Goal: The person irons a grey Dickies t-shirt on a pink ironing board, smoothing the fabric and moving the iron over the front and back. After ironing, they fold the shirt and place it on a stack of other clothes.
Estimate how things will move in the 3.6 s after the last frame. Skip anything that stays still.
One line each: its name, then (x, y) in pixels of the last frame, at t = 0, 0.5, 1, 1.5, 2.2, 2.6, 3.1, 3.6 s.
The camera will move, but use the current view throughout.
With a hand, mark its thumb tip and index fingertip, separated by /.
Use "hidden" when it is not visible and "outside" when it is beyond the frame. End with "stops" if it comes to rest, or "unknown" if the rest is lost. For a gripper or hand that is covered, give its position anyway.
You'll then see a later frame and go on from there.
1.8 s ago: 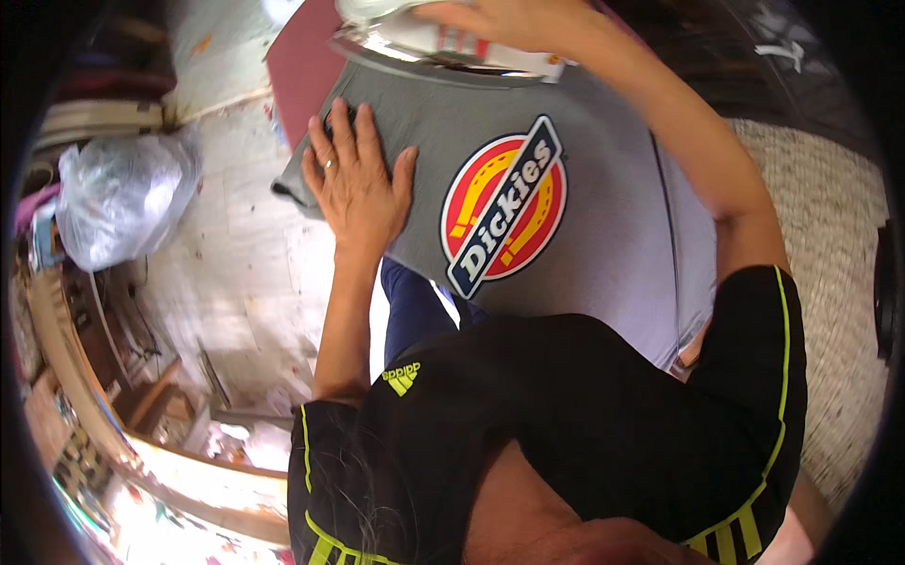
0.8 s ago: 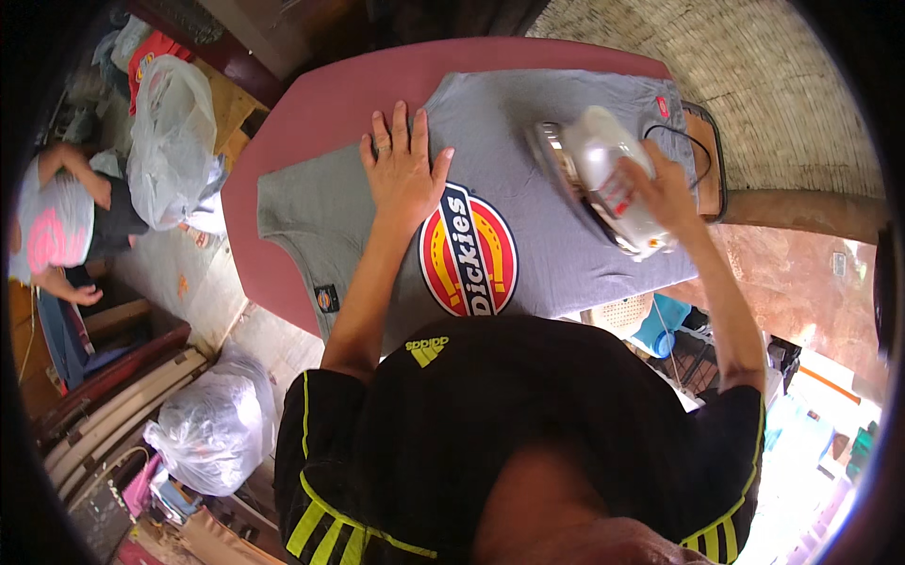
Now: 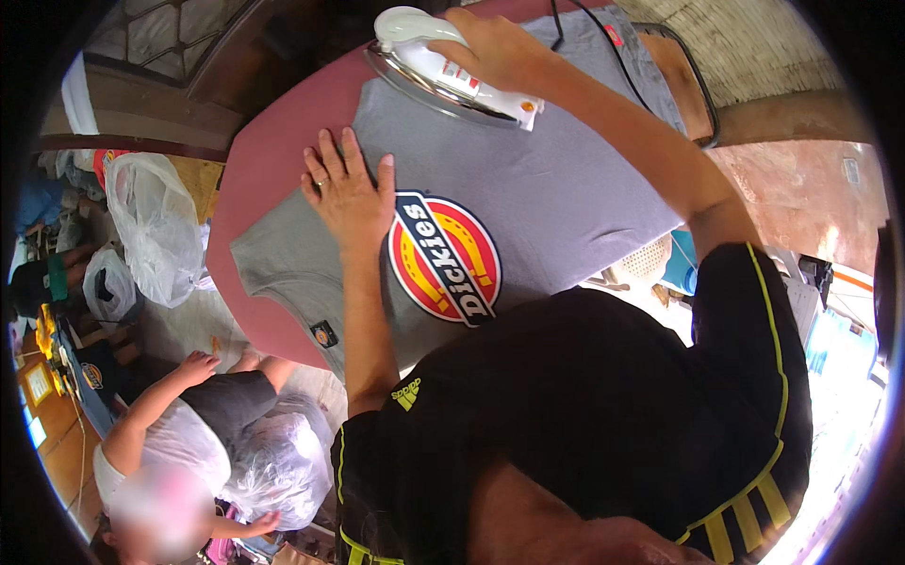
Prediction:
white and chrome clothes iron: (452, 73) (574, 119) (514, 165) (584, 167) (589, 163) (618, 157) (661, 136) (611, 41)
left hand: (387, 157)/(347, 129) (376, 155)/(336, 130) (376, 153)/(334, 125) (375, 149)/(333, 121) (454, 94)/(436, 56) (476, 105)/(471, 68) (581, 37)/(588, 15) (526, 38)/(525, 14)
right hand: (439, 48)/(456, 31) (576, 101)/(578, 85) (499, 151)/(508, 124) (595, 160)/(596, 129) (574, 144)/(587, 129) (614, 153)/(623, 137) (672, 125)/(683, 122) (614, 3)/(627, 1)

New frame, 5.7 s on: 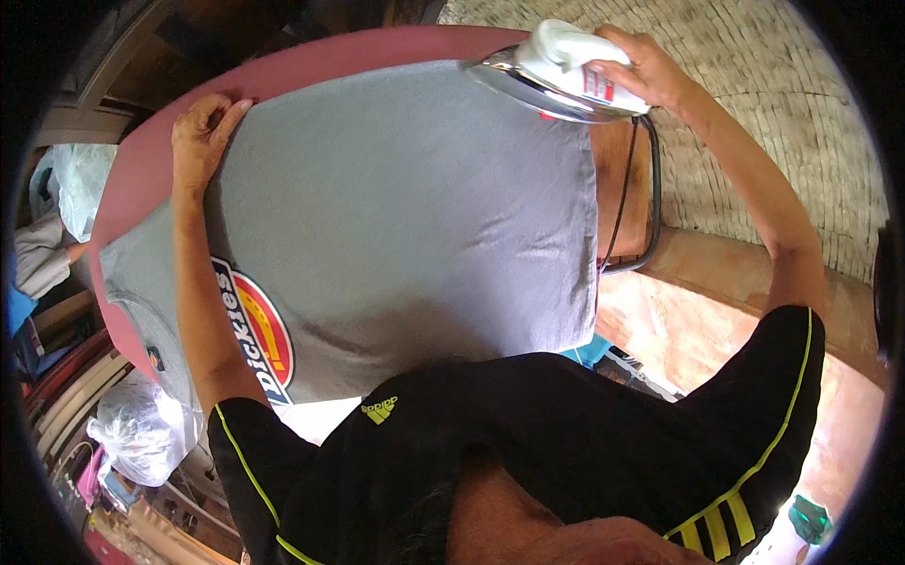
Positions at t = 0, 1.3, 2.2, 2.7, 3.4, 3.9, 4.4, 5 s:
white and chrome clothes iron: (561, 78) (341, 102) (129, 260) (125, 254) (141, 250) (658, 97) (530, 277) (503, 181)
left hand: (244, 102)/(226, 111) (120, 234)/(101, 232) (120, 282)/(117, 281) (116, 281)/(120, 282) (118, 273)/(123, 277) (529, 239)/(514, 150) (449, 335)/(426, 321) (346, 149)/(324, 91)
right hand: (586, 65)/(585, 51) (325, 77)/(347, 48) (110, 259)/(113, 226) (104, 257)/(102, 225) (123, 250)/(125, 217) outside (546, 278)/(573, 249) (514, 150)/(544, 138)

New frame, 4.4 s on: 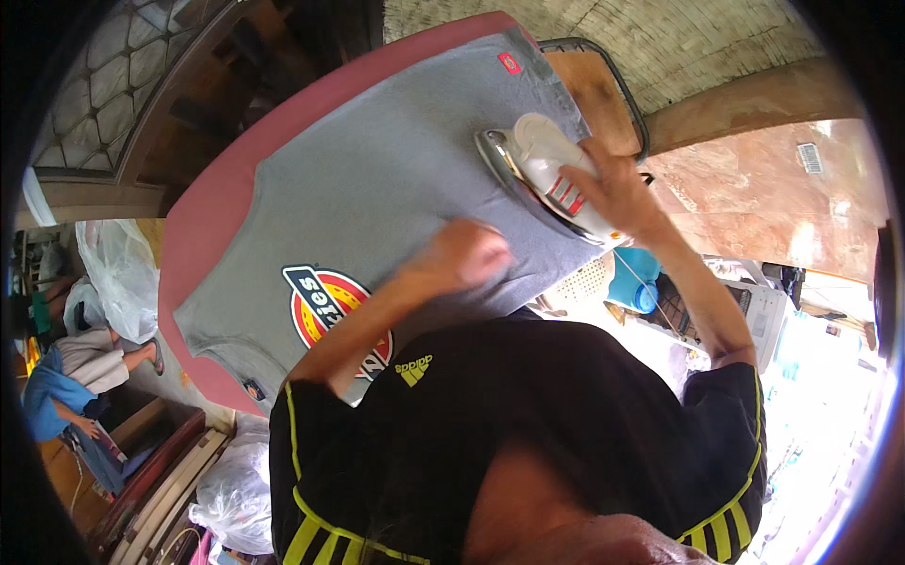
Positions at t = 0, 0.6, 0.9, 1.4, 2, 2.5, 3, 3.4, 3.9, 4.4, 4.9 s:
white and chrome clothes iron: (554, 181) (502, 124) (528, 216) (557, 87) (528, 51) (538, 60) (599, 163) (606, 154) (597, 182) (529, 86) (615, 182)
left hand: (512, 259)/(490, 257) (373, 148)/(337, 114) (377, 145)/(341, 109) (373, 152)/(337, 115) unknown
right hand: (565, 174)/(575, 146) (497, 96)/(515, 81) (551, 223)/(568, 203) (564, 48)/(578, 39) outside (510, 3)/(523, 0) (611, 153)/(622, 130) (623, 132)/(632, 119) (601, 167)/(608, 149) (489, 6)/(503, 9) (624, 164)/(625, 137)

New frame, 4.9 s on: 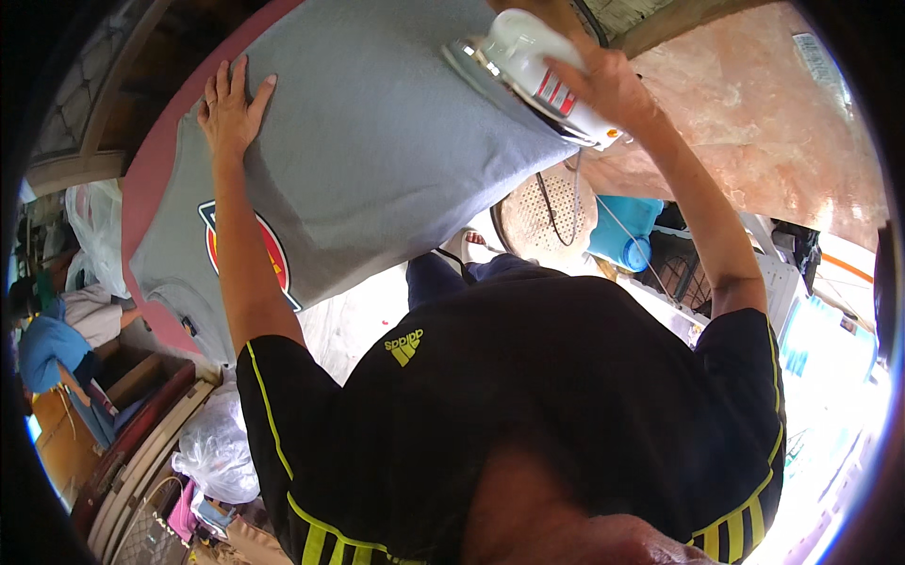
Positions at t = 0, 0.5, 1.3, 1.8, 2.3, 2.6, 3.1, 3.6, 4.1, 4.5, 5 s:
white and chrome clothes iron: (534, 81) (427, 172) (252, 109) (240, 97) outside outside outside outside stops
grey sleeveless Dickies shirt: (339, 169) (339, 169) (339, 169) (339, 169) (339, 169) (339, 169) (333, 180) (339, 167) (330, 174) (256, 216) (295, 276)
left hand: (273, 82)/(242, 57) (272, 83)/(239, 58) (206, 125)/(191, 104) (193, 135)/(181, 121) (190, 140)/(180, 124) (188, 144)/(175, 128) (389, 247)/(396, 247) (378, 255)/(373, 245) (375, 305)/(384, 289) (188, 441)/(178, 410) (190, 507)/(159, 484)
right hand: (549, 61)/(552, 33) (433, 177)/(434, 139) (255, 96)/(268, 65) (250, 82)/(269, 53) outside outside outside (290, 41)/(272, 23) (247, 44)/(265, 40) unknown

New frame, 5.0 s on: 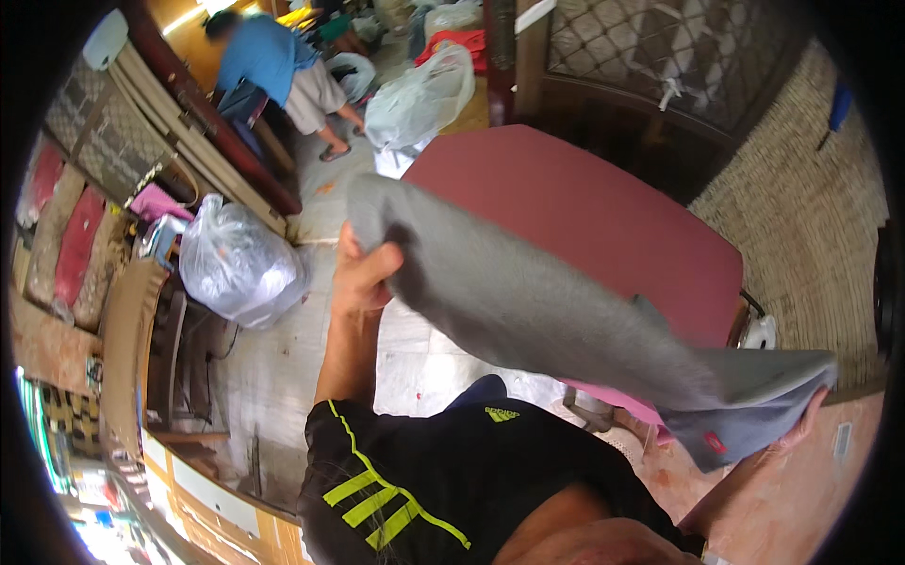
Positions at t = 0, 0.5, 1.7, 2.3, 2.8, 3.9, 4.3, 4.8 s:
grey sleeveless Dickies shirt: (580, 318) (671, 181) (562, 334) (579, 311) stops
left hand: (405, 241)/(408, 198) outside (413, 335)/(423, 322) (474, 246)/(474, 234) (553, 181)/(553, 163) (666, 326)/(683, 291) (669, 327)/(683, 294) (570, 271)/(560, 233)
right hand: (820, 386)/(806, 360) (850, 264)/(849, 266) (619, 475)/(623, 454) (682, 381)/(691, 378) (706, 307)/(712, 303) (697, 348)/(705, 340) (685, 381)/(692, 379) (648, 328)/(662, 307)

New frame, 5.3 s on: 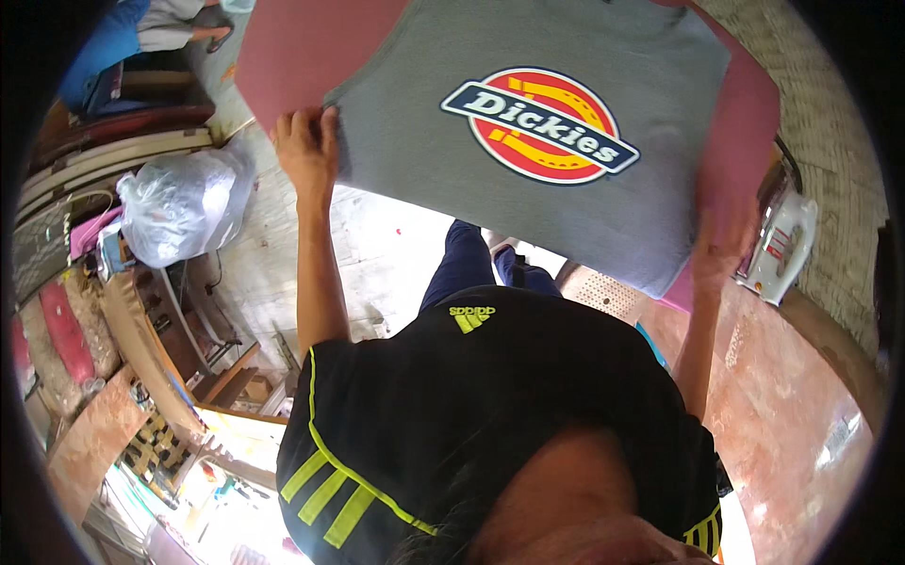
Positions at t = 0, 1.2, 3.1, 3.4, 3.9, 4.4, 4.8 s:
white and chrome clothes iron: (776, 242) (728, 255) (695, 110) (701, 79) (628, 58) (584, 30) (581, 4)
left hand: (330, 108)/(320, 110) (696, 41)/(708, 16) (671, 3)/(674, 2) outside outside outside outside
right hand: (707, 207)/(735, 184) (746, 266)/(760, 259) (720, 92)/(730, 87) (712, 49)/(728, 42) (651, 67)/(662, 40) (600, 23)/(617, 6) outside

